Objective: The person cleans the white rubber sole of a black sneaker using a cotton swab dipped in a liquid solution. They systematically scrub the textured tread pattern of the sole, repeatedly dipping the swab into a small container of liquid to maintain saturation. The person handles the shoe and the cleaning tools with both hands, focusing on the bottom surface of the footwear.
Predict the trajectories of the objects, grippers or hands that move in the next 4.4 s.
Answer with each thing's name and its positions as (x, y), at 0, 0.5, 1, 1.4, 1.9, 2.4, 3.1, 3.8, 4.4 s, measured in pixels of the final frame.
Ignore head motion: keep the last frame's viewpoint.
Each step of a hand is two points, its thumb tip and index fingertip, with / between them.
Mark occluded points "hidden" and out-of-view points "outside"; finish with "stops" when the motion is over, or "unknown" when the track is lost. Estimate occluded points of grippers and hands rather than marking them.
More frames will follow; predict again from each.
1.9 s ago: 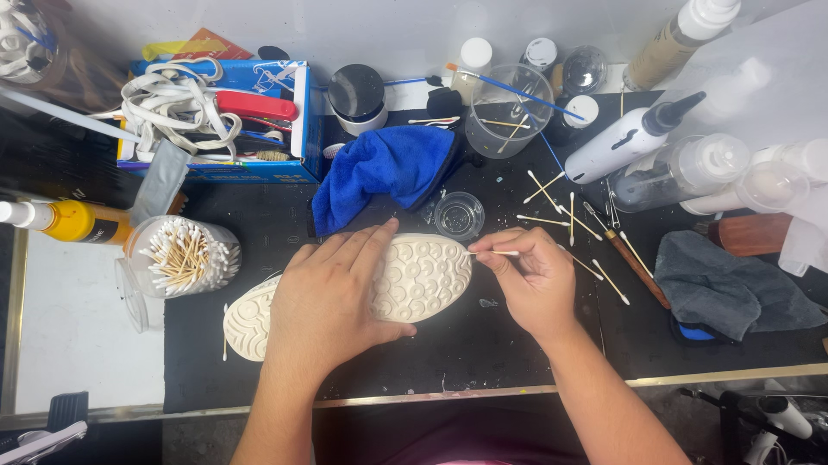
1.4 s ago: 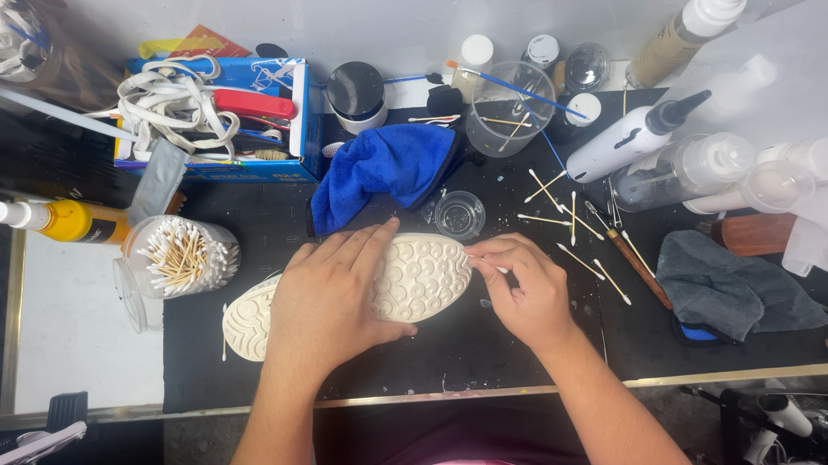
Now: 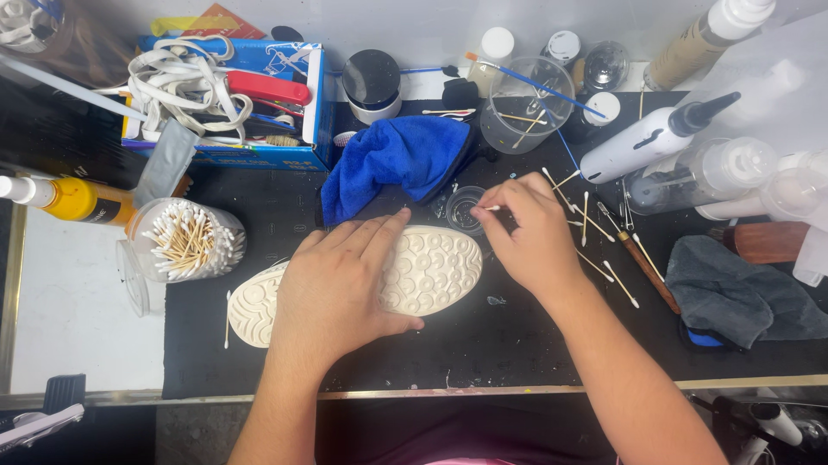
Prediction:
wooden cotton swab: (485, 211) (503, 271) (489, 292) (490, 288) (493, 301) (480, 297) (478, 304) (477, 298) (475, 278)
right hand: (477, 211)/(487, 208) (491, 274)/(508, 269) (474, 291)/(494, 293) (476, 286)/(496, 288) (478, 300)/(497, 303) (467, 294)/(485, 296) (467, 298)/(484, 302) (470, 296)/(484, 299) (464, 282)/(472, 280)

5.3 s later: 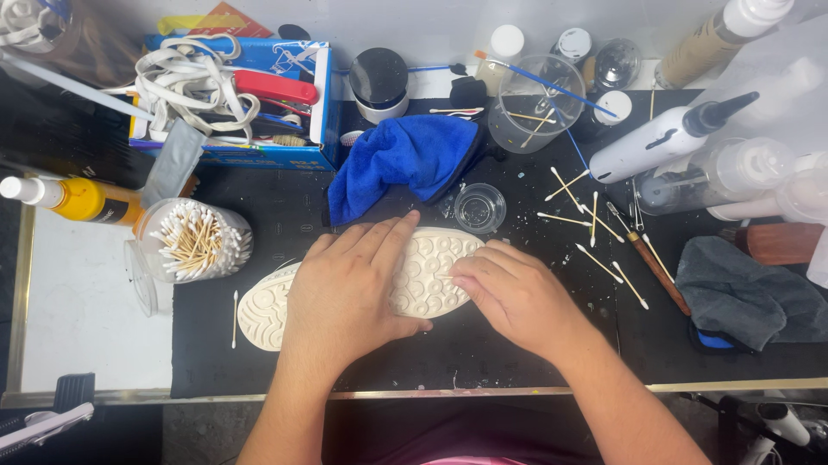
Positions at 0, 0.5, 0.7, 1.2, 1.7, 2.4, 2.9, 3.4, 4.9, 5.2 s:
wooden cotton swab: (463, 276) (460, 278) (463, 269) (460, 269) (460, 254) (470, 256) (474, 292) (464, 299) (542, 182) (531, 157)
right hand: (460, 282)/(459, 273) (455, 283)/(456, 273) (455, 275)/(458, 265) (457, 276)/(457, 266) (457, 259)/(459, 250) (466, 265)/(467, 252) (462, 289)/(463, 280) (459, 304)/(459, 293) (541, 182)/(544, 176) (552, 146)/(562, 106)

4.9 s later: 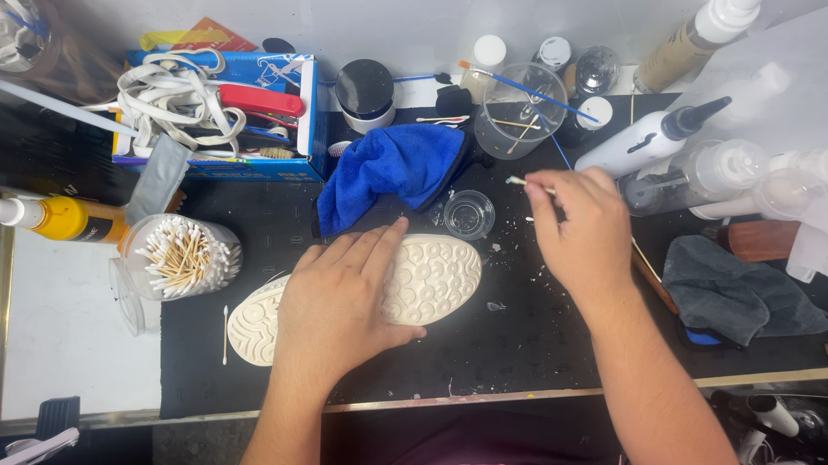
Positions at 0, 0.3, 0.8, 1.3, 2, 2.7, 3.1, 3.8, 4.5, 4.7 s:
wooden cotton swab: (533, 186) (521, 163) (496, 118) stops
wooden cotton swab: (545, 223) (545, 223) (539, 235) (485, 210) (499, 227) (452, 305) (450, 302) (455, 313) stops
right hand: (532, 186)/(535, 180) (541, 151)/(550, 112) (547, 245)/(541, 223) (486, 215)/(489, 202) (494, 239)/(493, 230) (447, 311)/(454, 308) stops

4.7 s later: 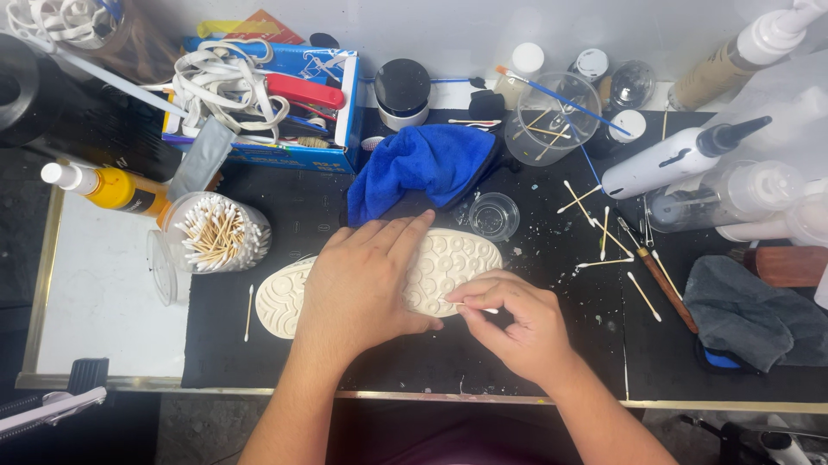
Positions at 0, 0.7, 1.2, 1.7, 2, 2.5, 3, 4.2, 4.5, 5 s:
wooden cotton swab: (474, 306) (467, 298) (471, 302) (469, 298) (469, 297) (511, 255) (501, 216) (469, 297) (469, 295) (455, 305)
right hand: (465, 307)/(475, 304) (473, 306)/(473, 295) (467, 306)/(465, 295) (468, 304)/(465, 294) (465, 302)/(464, 296) (506, 263)/(503, 253) (502, 219)/(506, 218) (468, 307)/(466, 296) (469, 306)/(466, 294) (457, 321)/(454, 307)

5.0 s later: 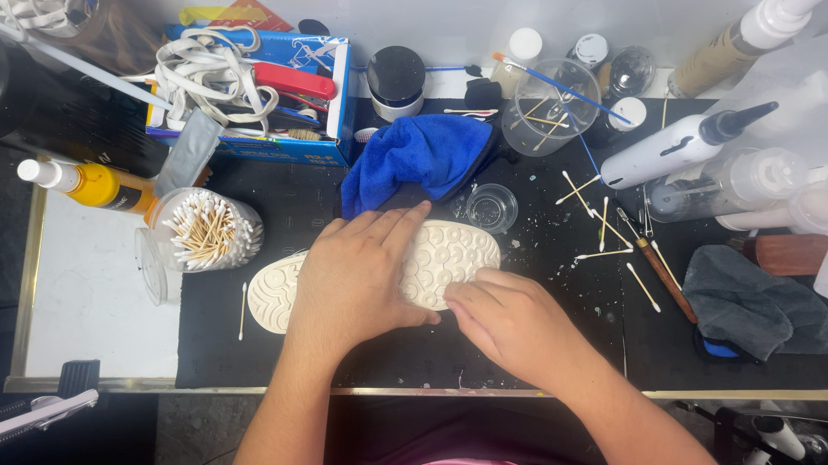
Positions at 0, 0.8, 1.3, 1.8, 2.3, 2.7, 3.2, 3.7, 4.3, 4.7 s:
sneaker with white rubber sole: (374, 275) (375, 276) (375, 276) (373, 274) (377, 275) (371, 275) (382, 285) (383, 292) stops
wooden cotton swab: (453, 300) (460, 304) (454, 308) (449, 307) (525, 230) (500, 199) (470, 289) (442, 292) (450, 310) (465, 310)
left hand: (428, 324)/(420, 200) (430, 324)/(422, 201) (430, 324)/(422, 203) (426, 323)/(420, 200) (435, 326)/(417, 188) (373, 317)/(366, 227) (402, 325)/(355, 244) (416, 323)/(371, 243) stops
right hand: (455, 317)/(452, 302) (468, 305)/(464, 298) (461, 308)/(457, 301) (454, 312)/(450, 301) (522, 233)/(521, 222) (500, 202)/(502, 199) (464, 295)/(460, 283) (445, 300)/(443, 292) (450, 315)/(451, 308) (453, 310)/(455, 304)

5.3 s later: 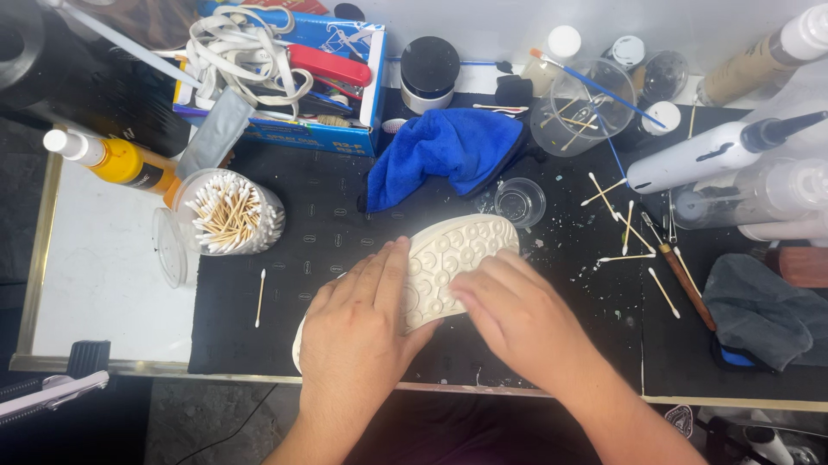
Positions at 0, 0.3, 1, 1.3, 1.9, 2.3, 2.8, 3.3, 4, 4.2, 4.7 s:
wooden cotton swab: (458, 288) (458, 288) (454, 285) (452, 288) (473, 296) (466, 288) (459, 287) (467, 300) (454, 313) (470, 310) (463, 311)
right hand: (462, 295)/(458, 285) (462, 295)/(460, 287) (461, 293)/(455, 284) (459, 291)/(455, 285) (474, 297)/(471, 289) (471, 291)/(466, 282) (466, 295)/(459, 282) (477, 318)/(465, 294) (458, 314)/(455, 305) (474, 313)/(470, 304) (465, 313)/(461, 306)

